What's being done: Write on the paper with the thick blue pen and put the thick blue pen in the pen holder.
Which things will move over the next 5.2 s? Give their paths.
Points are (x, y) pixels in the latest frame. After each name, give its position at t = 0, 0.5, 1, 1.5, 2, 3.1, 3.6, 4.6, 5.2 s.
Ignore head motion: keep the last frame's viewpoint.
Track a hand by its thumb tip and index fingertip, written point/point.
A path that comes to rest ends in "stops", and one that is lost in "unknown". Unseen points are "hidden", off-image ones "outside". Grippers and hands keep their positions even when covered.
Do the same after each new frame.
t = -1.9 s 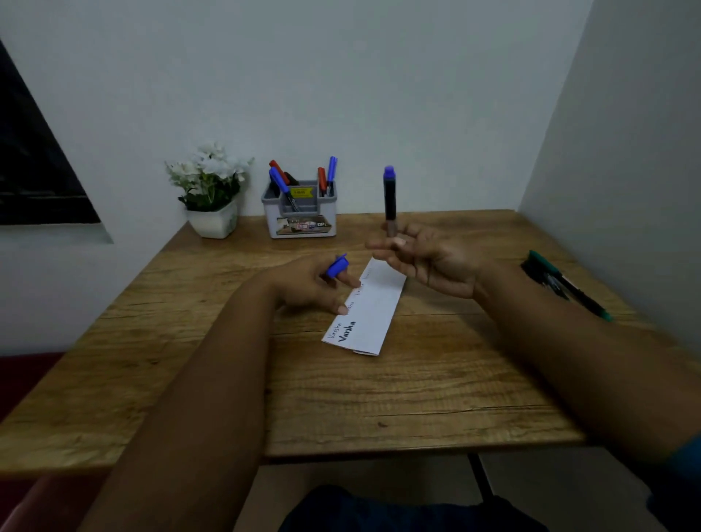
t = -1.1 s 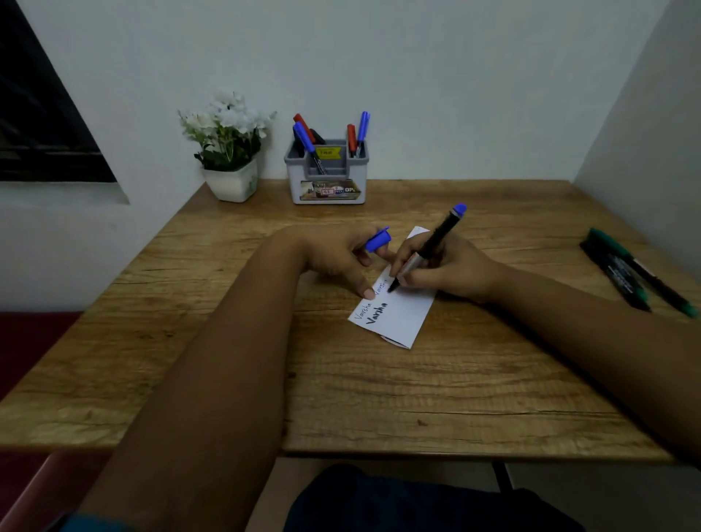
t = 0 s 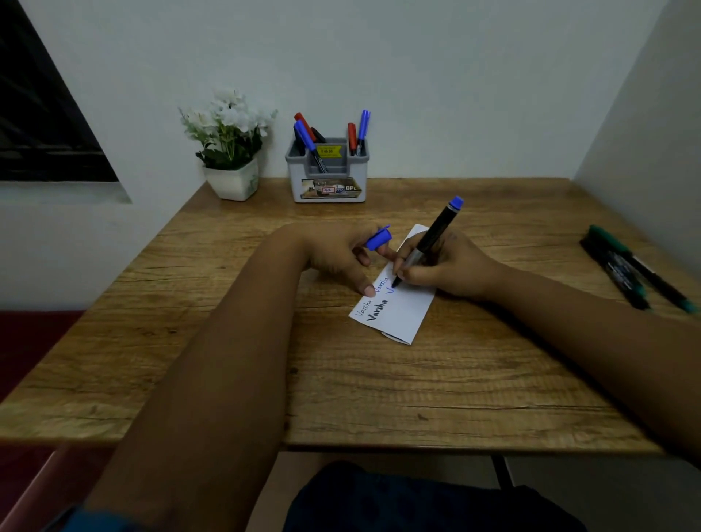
thick blue marker pen: (428, 240) (430, 238) (432, 236) (438, 231) (443, 224) (475, 192) (454, 195) (418, 213) (415, 211)
blue marker cap: (378, 239) (378, 240) (378, 240) (378, 239) (378, 241) (386, 192) (395, 197) (379, 207) (378, 200)
left hand: (378, 293)/(393, 247) (377, 291)/(392, 249) (377, 292)/(389, 245) (377, 292)/(388, 246) (376, 292)/(389, 246) (380, 181)/(390, 195) (389, 186)/(398, 198) (405, 217)/(395, 210) (405, 209)/(389, 205)
right hand: (401, 273)/(398, 271) (402, 267)/(398, 265) (403, 265)/(400, 264) (408, 260)/(407, 261) (411, 250)/(413, 257) (466, 184)/(462, 190) (462, 182)/(446, 189) (426, 223)/(425, 209) (423, 220)/(427, 202)

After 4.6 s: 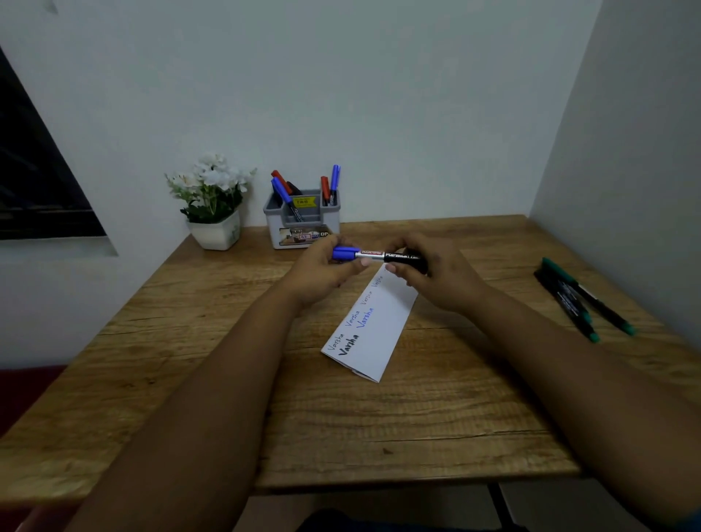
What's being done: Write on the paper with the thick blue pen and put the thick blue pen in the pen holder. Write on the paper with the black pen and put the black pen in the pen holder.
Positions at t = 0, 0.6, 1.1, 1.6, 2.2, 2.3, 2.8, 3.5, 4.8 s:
thick blue marker pen: (380, 257) (376, 255) (374, 260) (323, 255) (299, 163) (283, 154) (269, 194) stops
blue marker cap: (345, 253) (343, 247) (344, 248) (297, 223) (312, 136) (296, 127) (266, 180) stops
black pen with green end: (564, 304) (564, 304) (564, 304) (564, 304) hidden hidden hidden (552, 278) (392, 206)
left hand: (369, 261)/(361, 255) (368, 254)/(354, 251) (372, 254)/(357, 249) (317, 226)/(311, 221) (239, 219)/(239, 218) (246, 223)/(244, 222) (272, 218)/(268, 219) (430, 278)/(434, 261) (364, 309)/(357, 282)
right hand: (389, 265)/(387, 253) (385, 263)/(388, 247) (384, 263)/(388, 274) (322, 263)/(329, 258) (305, 158)/(313, 121) (294, 146)/(298, 111) (285, 172)/(273, 146) (560, 290)/(558, 287) (407, 226)/(389, 229)

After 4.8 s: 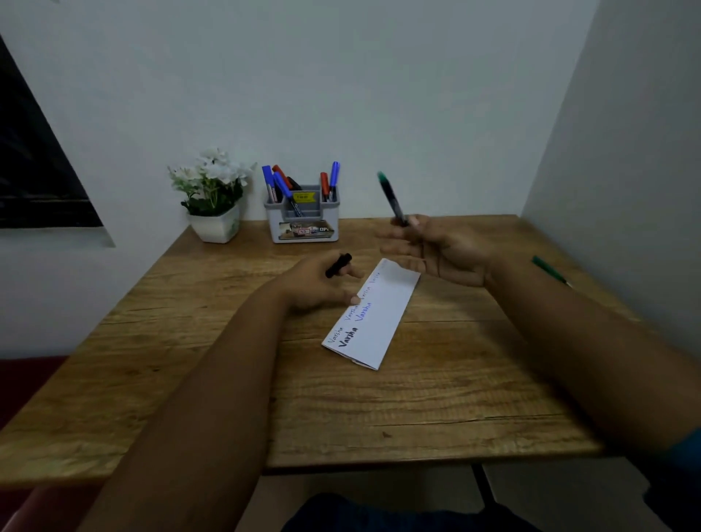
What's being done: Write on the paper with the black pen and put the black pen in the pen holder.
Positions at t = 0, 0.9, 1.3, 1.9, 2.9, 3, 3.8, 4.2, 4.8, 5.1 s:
black pen with green end: (393, 203) (398, 261) (400, 259) (404, 255) (403, 255) (403, 255) (408, 250) (406, 250) (435, 221) (421, 229)
black pen cap: (338, 264) (347, 273) (346, 274) (346, 274) (346, 274) (346, 275) (347, 274) (346, 274) (355, 243) (357, 243)
left hand: (363, 302)/(356, 276) (359, 310)/(365, 288) (360, 312)/(368, 284) (360, 312)/(368, 285) (359, 311)/(365, 284) (359, 311)/(364, 285) (359, 311)/(365, 284) (359, 311)/(365, 286) (355, 244)/(365, 257) (355, 241)/(360, 241)
right hand: (406, 223)/(389, 225) (379, 288)/(374, 287) (381, 286)/(375, 287) (384, 280)/(380, 283) (383, 280)/(379, 282) (384, 280)/(380, 282) (387, 274)/(384, 277) (386, 276)/(383, 278) (412, 224)/(408, 230) (403, 224)/(396, 231)

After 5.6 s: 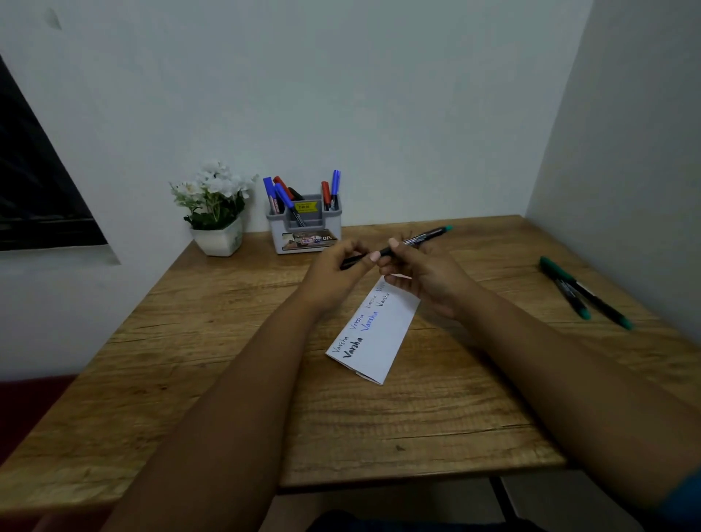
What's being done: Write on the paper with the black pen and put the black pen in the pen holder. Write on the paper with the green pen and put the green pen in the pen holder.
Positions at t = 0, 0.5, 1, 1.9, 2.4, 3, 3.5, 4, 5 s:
black pen with green end: (399, 246) (382, 255) (375, 256) (314, 235) (319, 193) (308, 190) stops
black pen cap: (353, 261) (346, 262) (342, 258) (296, 216) (320, 169) (303, 183) (299, 186) stops
green pen with dark barrel: (568, 294) (568, 294) (568, 294) (568, 294) (568, 294) (568, 294) (568, 294) (568, 294) (487, 286)
left hand: (378, 253)/(374, 255) (374, 260)/(372, 253) (367, 257)/(359, 259) (310, 233)/(300, 215) (277, 228)/(274, 211) (287, 237)/(277, 226) (308, 236)/(301, 225) (409, 269)/(416, 245) (414, 286)/(422, 261)
right hand: (390, 242)/(381, 253) (400, 234)/(396, 252) (390, 242)/(392, 258) (319, 251)/(312, 217) (321, 199)/(318, 149) (312, 181)/(297, 171) (340, 182)/(315, 162) (457, 264)/(459, 252) (496, 283)/(490, 281)

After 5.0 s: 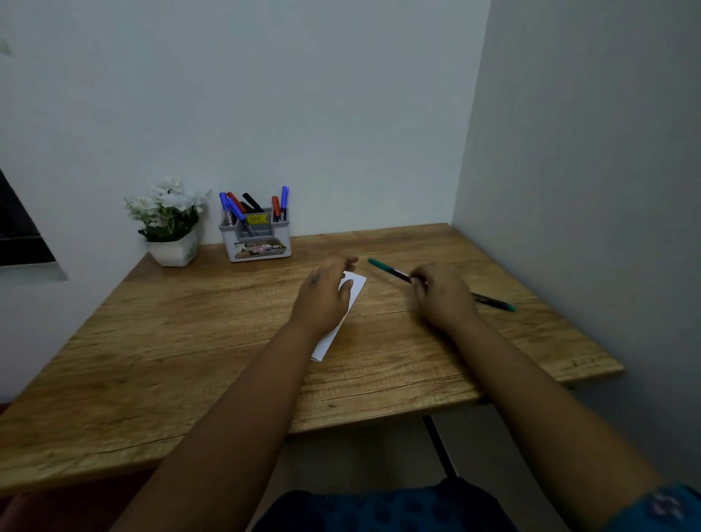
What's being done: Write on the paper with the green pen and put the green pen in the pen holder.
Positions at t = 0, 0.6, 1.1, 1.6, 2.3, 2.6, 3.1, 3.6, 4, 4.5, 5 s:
green pen with dark barrel: (409, 279) (366, 266) (370, 254) (362, 264) (361, 261) stops
green pen cap: (380, 265) (333, 275) (293, 282) (299, 291) (301, 284) stops
left hand: (349, 281)/(355, 261) (352, 277)/(362, 265) (317, 288)/(317, 277) (322, 311)/(329, 294) (321, 304)/(333, 286) stops
right hand: (416, 276)/(412, 275) (358, 265)/(349, 272) (348, 250)/(361, 253) (341, 288)/(336, 286) (341, 287)/(335, 286) (336, 289)/(332, 288) (340, 289)/(334, 290) stops

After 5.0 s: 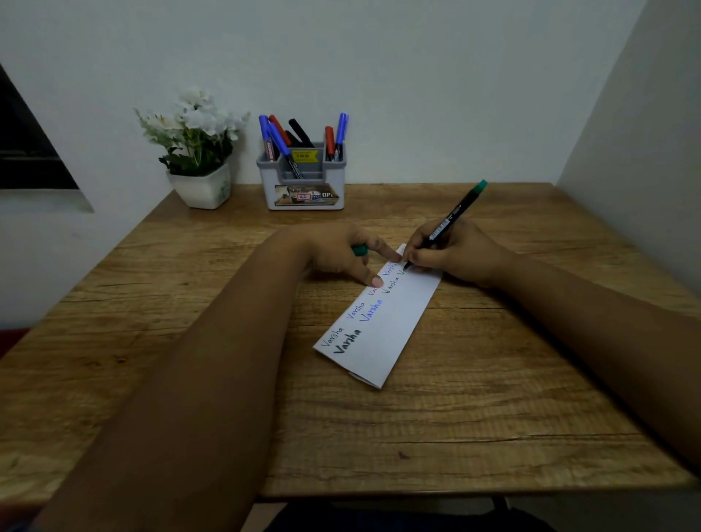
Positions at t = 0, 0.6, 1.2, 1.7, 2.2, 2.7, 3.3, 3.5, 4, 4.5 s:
green pen with dark barrel: (447, 224) (447, 222) (449, 222) (455, 216) (452, 219) (466, 211) (482, 178) (468, 184) (473, 183) (463, 170)
green pen cap: (359, 250) (360, 250) (359, 250) (359, 250) (359, 250) (358, 241) (362, 201) (364, 186) (361, 195) (376, 194)
left hand: (385, 282)/(401, 256) (385, 283)/(400, 257) (384, 283)/(401, 256) (385, 283)/(402, 256) (384, 282)/(402, 255) (387, 262)/(395, 249) (363, 192)/(371, 198) (355, 183)/(376, 182) (351, 193)/(366, 188) (369, 182)/(380, 190)
right hand: (411, 257)/(407, 257) (412, 254)/(407, 255) (410, 252)/(407, 254) (416, 247)/(412, 252) (414, 251)/(412, 254) (428, 229)/(420, 237) (478, 154)/(461, 183) (458, 158)/(444, 186) (448, 178)/(439, 190) (451, 152)/(435, 168)

